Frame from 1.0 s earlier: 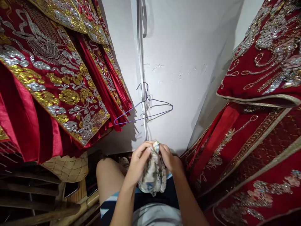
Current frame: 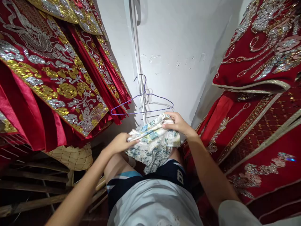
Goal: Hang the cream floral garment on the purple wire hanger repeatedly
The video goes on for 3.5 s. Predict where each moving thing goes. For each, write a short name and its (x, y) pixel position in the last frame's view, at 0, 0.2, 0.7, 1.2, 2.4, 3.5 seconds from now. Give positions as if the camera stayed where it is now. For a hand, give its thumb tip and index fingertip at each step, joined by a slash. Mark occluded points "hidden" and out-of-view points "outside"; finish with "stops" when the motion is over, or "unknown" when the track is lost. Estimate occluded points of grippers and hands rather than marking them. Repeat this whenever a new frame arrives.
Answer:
cream floral garment: (152, 143) (145, 142) (140, 141) (147, 142) (142, 142) (147, 134)
purple wire hanger: (142, 104) (142, 104) (138, 105) (149, 105) (152, 104) (146, 101)
left hand: (140, 141)/(130, 145) (127, 132)/(121, 135) (122, 122)/(110, 110) (124, 127)/(119, 110) (118, 117)/(120, 117) (124, 106)/(123, 107)
right hand: (161, 126)/(160, 121) (157, 121)/(154, 115) (155, 118)/(156, 121) (164, 119)/(167, 121) (157, 119)/(158, 123) (170, 109)/(173, 111)

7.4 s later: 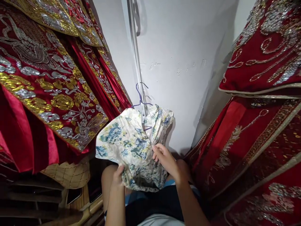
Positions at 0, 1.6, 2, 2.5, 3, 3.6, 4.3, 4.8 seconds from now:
cream floral garment: (137, 149) (144, 147) (142, 145) (155, 133) (158, 142) (150, 171) (143, 148) (141, 150)
right hand: (152, 146)/(153, 154) (143, 118)/(143, 124) (144, 134)/(143, 139) (157, 145)/(158, 151) (163, 148)/(166, 154) (144, 162)/(144, 155) (154, 122)/(151, 120) (152, 124)/(156, 128)

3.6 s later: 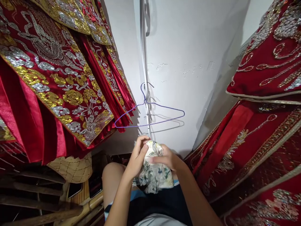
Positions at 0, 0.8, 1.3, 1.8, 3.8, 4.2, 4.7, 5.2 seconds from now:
cream floral garment: (153, 169) (146, 147) (144, 148) (155, 147) (151, 145) (150, 139) (115, 172) (146, 138)
purple wire hanger: (148, 114) (148, 114) (150, 113) (152, 109) (147, 110) (123, 113) (117, 154) (145, 102)
left hand: (145, 145)/(150, 141) (124, 136)/(122, 139) (123, 131)/(123, 134) (135, 119)/(136, 115) (119, 119)/(119, 123) (120, 119)/(119, 119) (143, 128)/(145, 129) (125, 140)/(127, 138)
right hand: (149, 160)/(148, 153) (157, 121)/(155, 120) (156, 124)/(160, 128) (173, 115)/(180, 105) unknown

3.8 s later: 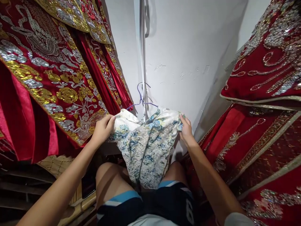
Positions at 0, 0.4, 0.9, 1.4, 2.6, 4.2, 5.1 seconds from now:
cream floral garment: (147, 146) (146, 140) (109, 172) (142, 138) (140, 140) (143, 143) (149, 171)
purple wire hanger: (143, 110) (119, 113) (111, 154) (141, 102) (145, 111) stops
left hand: (115, 119)/(115, 123) (116, 119)/(115, 119) (139, 128)/(141, 129) (121, 140)/(123, 138) (139, 156)/(133, 151) unknown

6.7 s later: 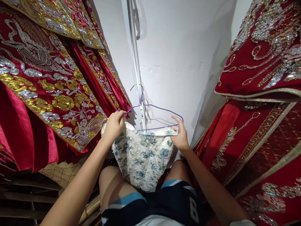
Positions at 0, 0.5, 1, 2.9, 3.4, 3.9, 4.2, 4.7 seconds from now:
cream floral garment: (142, 154) (153, 143) (149, 147) (133, 156) (133, 150) (136, 150) stops
purple wire hanger: (148, 117) (146, 112) (145, 112) (139, 115) stops
left hand: (125, 116)/(129, 115) (120, 114)/(121, 116) (116, 120)/(117, 121) unknown
right hand: (169, 133)/(172, 116) (176, 115)/(174, 120) (181, 114)/(177, 123) (155, 156)/(152, 166) (152, 152)/(154, 161) (152, 155)/(153, 160) (152, 154)/(154, 161) (149, 156)/(152, 164)

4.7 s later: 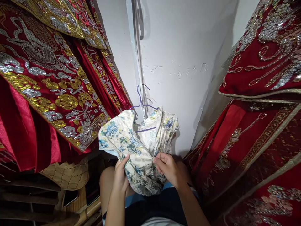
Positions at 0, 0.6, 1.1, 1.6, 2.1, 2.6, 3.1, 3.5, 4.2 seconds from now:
cream floral garment: (140, 151) (143, 143) (145, 145) (145, 149) (142, 147) (154, 155) (158, 175) (158, 164) (143, 154)
left hand: (130, 156)/(128, 150) (154, 160)/(154, 163) (149, 160)/(150, 161) (144, 120)/(144, 122) (98, 138)/(100, 145) (133, 147)/(136, 150) (159, 159)/(160, 151) (148, 172)/(148, 172) (120, 148)/(117, 148)
right hand: (153, 157)/(155, 164) (152, 145)/(152, 148) (144, 121)/(143, 122) (147, 123)/(149, 126) (148, 154)/(150, 157) (155, 149)/(157, 157) (163, 148)/(159, 157) (164, 139)/(162, 141) (162, 125)/(165, 128)

